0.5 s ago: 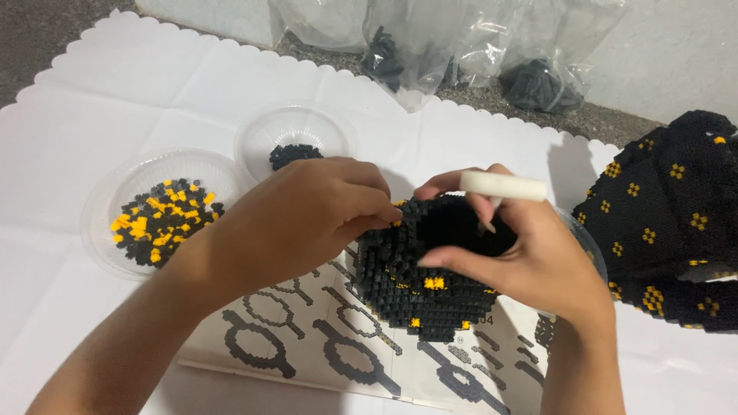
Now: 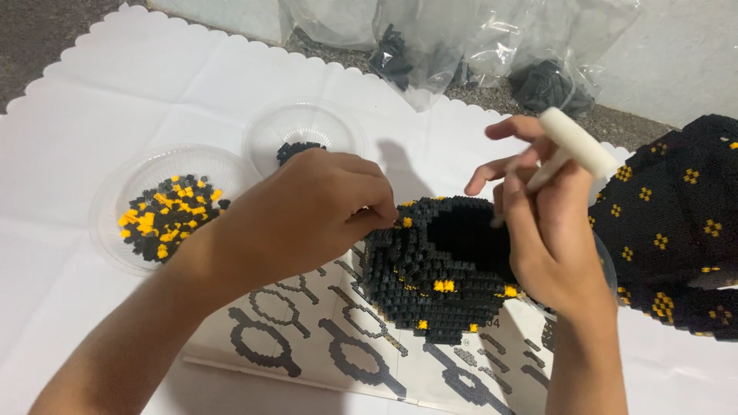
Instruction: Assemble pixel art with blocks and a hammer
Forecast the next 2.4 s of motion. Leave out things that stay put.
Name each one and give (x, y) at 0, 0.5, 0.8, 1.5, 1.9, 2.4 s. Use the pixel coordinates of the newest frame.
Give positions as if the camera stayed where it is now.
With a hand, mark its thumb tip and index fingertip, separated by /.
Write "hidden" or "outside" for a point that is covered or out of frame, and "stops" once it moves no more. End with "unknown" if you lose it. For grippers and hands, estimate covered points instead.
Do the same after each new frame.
small white hammer: (560, 157) (486, 150) (482, 153) (469, 168) (442, 192) (427, 211)
left hand: (382, 212)/(381, 224) (380, 213)/(380, 229) (389, 216)/(382, 229) (389, 232)/(395, 213) (393, 230)/(395, 221) (391, 228)/(391, 225)
right hand: (515, 176)/(523, 166) (480, 177)/(458, 132) (477, 182)/(452, 137) (486, 197)/(479, 168) (466, 215)/(454, 181) (466, 228)/(440, 202)

